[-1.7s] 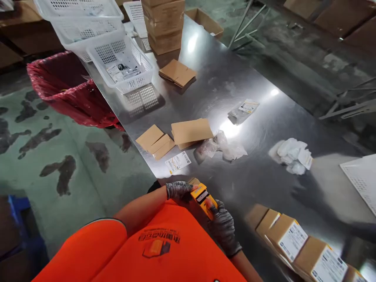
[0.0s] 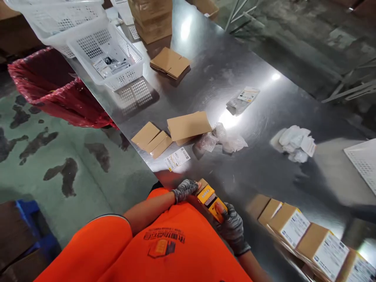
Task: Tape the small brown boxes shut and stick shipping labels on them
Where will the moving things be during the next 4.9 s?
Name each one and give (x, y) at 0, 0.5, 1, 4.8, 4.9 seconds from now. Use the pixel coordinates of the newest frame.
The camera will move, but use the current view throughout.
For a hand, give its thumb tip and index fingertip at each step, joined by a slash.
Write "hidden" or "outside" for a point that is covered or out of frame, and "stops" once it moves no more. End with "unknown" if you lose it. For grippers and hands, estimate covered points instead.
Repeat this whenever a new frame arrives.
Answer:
yellow tape dispenser: (212, 203) (212, 203) (209, 200) (203, 197) (204, 198)
small brown box: hidden (203, 187) (200, 189) (193, 182) (194, 180)
right hand: (216, 213)/(214, 203) (217, 214)/(214, 203) (212, 211)/(210, 199) (205, 211)/(203, 197) (204, 210)/(203, 196)

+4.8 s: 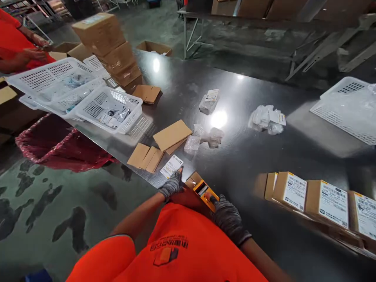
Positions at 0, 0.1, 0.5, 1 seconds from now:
yellow tape dispenser: (206, 194) (208, 195) (215, 203) (216, 209)
small brown box: (193, 183) (195, 181) (200, 188) (202, 192)
left hand: (188, 192)/(195, 171) (186, 192)/(197, 174) (188, 193)/(201, 179) (193, 195)/(206, 183)
right hand: (212, 206)/(207, 194) (211, 206)/(207, 194) (220, 218)/(217, 205) (220, 223)/(218, 209)

